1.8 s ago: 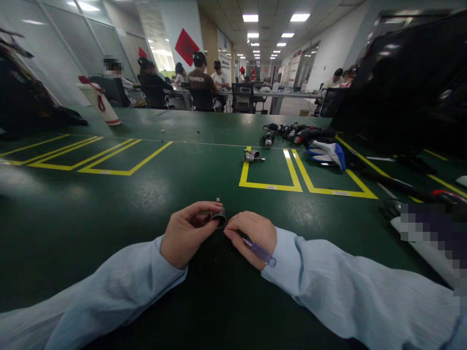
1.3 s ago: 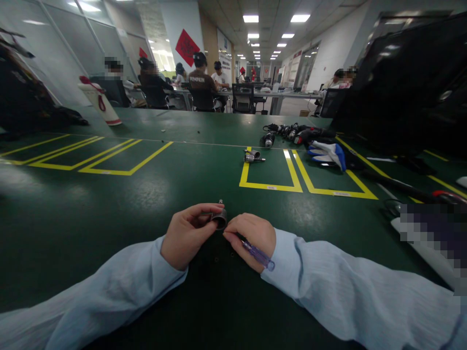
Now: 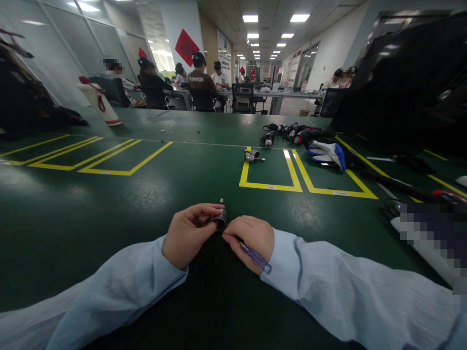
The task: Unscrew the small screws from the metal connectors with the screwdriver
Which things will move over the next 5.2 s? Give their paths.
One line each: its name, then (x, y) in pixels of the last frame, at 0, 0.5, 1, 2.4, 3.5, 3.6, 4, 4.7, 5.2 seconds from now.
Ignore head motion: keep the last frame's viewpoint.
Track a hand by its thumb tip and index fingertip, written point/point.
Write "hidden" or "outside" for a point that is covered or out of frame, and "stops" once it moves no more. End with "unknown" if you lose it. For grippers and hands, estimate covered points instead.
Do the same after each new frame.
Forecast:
purple-handled screwdriver: (252, 254) (260, 220) (260, 232) (254, 261) (251, 267) (251, 267) (252, 268) (251, 245) (259, 268)
left hand: (222, 224)/(222, 215) (223, 223)/(222, 215) (224, 221)/(223, 207) (223, 224)/(225, 213) (224, 225)/(226, 214) (224, 224)/(228, 213) (224, 222)/(227, 214) (222, 220)/(222, 205) (220, 217)/(217, 202)
right hand: (225, 238)/(224, 241) (236, 211)/(244, 235) (228, 228)/(239, 249) (224, 240)/(232, 244) (221, 242)/(232, 246) (221, 242)/(231, 247) (223, 242)/(230, 249) (216, 244)/(225, 268) (223, 254)/(227, 260)

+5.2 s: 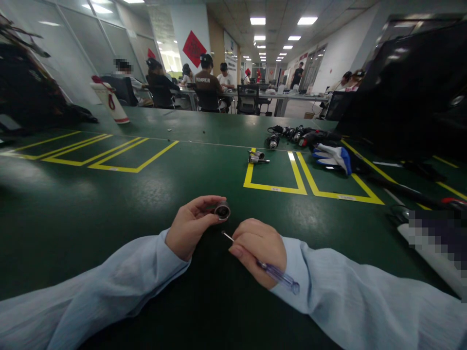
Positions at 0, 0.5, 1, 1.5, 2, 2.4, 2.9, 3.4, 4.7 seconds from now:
purple-handled screwdriver: (266, 266) (262, 259) (259, 265) (260, 262) (260, 264) (263, 227) (271, 211) (274, 217) (265, 230)
cylindrical metal connector: (222, 211) (229, 216) (230, 217) (232, 218) (232, 219) (231, 215) (232, 212) (230, 217) (229, 219)
left hand: (227, 216)/(224, 201) (231, 223)/(228, 212) (230, 222)/(230, 217) (231, 223)/(231, 216) (230, 223)/(231, 216) (234, 223)/(234, 209) (237, 219)/(231, 203) (236, 225)/(230, 208) (234, 226)/(230, 215)
right hand: (231, 252)/(234, 258) (230, 239)/(234, 244) (228, 238)/(235, 244) (229, 235)/(236, 242) (229, 239)/(236, 246) (235, 214)/(235, 231) (248, 193)/(246, 213) (248, 196)/(248, 217) (238, 215)/(238, 236)

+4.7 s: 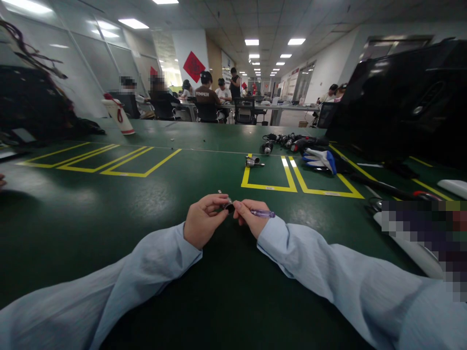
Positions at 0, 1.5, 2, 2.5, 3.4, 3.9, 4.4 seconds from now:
purple-handled screwdriver: (256, 213) (258, 213) (257, 215) (255, 218) (254, 220) stops
cylindrical metal connector: (228, 206) (228, 207) (227, 206) (226, 207) (225, 208) (225, 210) (199, 185)
left hand: (232, 211)/(228, 204) (231, 208)/(226, 199) (230, 207)/(226, 198) (230, 206)/(225, 201) (230, 206)/(227, 203) (230, 208)/(227, 204) (199, 184)/(198, 182)

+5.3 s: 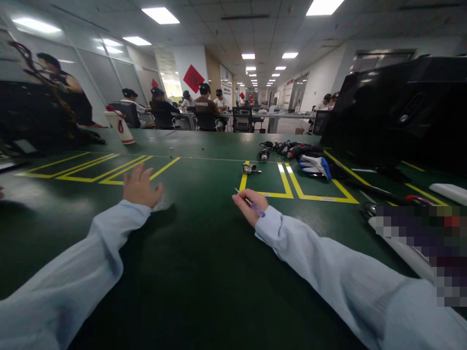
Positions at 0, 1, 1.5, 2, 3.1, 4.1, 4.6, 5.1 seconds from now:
purple-handled screwdriver: (251, 204) (246, 190) (245, 185) (241, 255) (241, 238) (254, 212) (257, 216) (257, 218)
cylindrical metal connector: (249, 170) hidden hidden (228, 240) (227, 229) (218, 222) stops
left hand: (166, 183)/(158, 170) (234, 236)/(242, 216) (232, 234)/(241, 217) (237, 247)/(234, 237) (220, 236)/(233, 228) (215, 229)/(225, 216) (218, 228)/(227, 213) (213, 229)/(230, 228)
right hand: (234, 196)/(236, 203) (239, 176)/(241, 170) (241, 182)/(241, 177) (238, 249)/(237, 249) (233, 238)/(240, 231) (237, 217)/(236, 230) (236, 219)/(237, 227) (235, 226)/(238, 228)

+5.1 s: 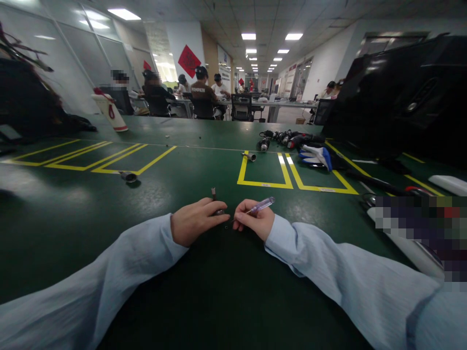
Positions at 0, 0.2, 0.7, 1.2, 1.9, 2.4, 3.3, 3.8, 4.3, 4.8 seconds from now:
purple-handled screwdriver: (256, 208) (255, 209) (254, 209) (253, 211) (254, 212) (253, 220) (249, 235) (247, 237) (244, 242) (246, 220)
cylindrical metal connector: (217, 209) (213, 208) (210, 208) (213, 206) (212, 205) (211, 202) (218, 208) (217, 211) (217, 213) (208, 201)
left hand: (210, 219)/(228, 218) (210, 221)/(227, 219) (212, 212)/(223, 208) (216, 210)/(218, 200) (216, 208)/(218, 198) (214, 206)/(216, 194) (223, 213)/(222, 198) (223, 212)/(222, 203) (221, 212)/(222, 205) (213, 201)/(212, 194)
right hand: (233, 215)/(236, 217) (232, 216)/(236, 218) (231, 218)/(235, 219) (234, 221)/(236, 225) (233, 222)/(235, 227) (230, 222)/(229, 226) (231, 224)/(226, 223) (230, 223)/(225, 226) (230, 226)/(223, 229) (225, 223)/(226, 224)

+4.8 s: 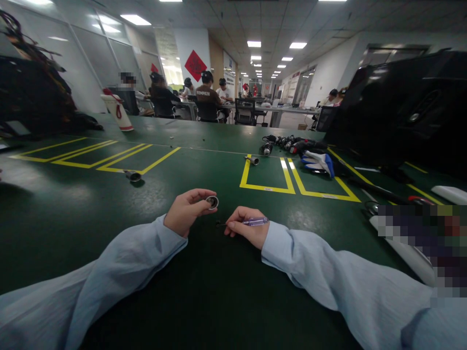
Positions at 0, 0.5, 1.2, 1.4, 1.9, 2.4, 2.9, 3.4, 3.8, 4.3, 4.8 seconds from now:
purple-handled screwdriver: (248, 223) (245, 222) (251, 224) (248, 228) (245, 233) (246, 231) (245, 213) (245, 213) stops
cylindrical metal connector: (212, 202) (212, 203) (217, 208) (218, 209) (215, 211) (215, 213) (211, 209) (212, 213) (213, 214) (216, 217) (216, 218)
left hand: (217, 203)/(215, 195) (216, 204)/(216, 196) (219, 209)/(222, 198) (221, 211)/(223, 199) (222, 211)/(219, 204) (222, 212)/(219, 205) (218, 208)/(214, 201) (221, 212)/(216, 206) (222, 214)/(218, 207) (224, 217)/(220, 210) (224, 219)/(221, 213)

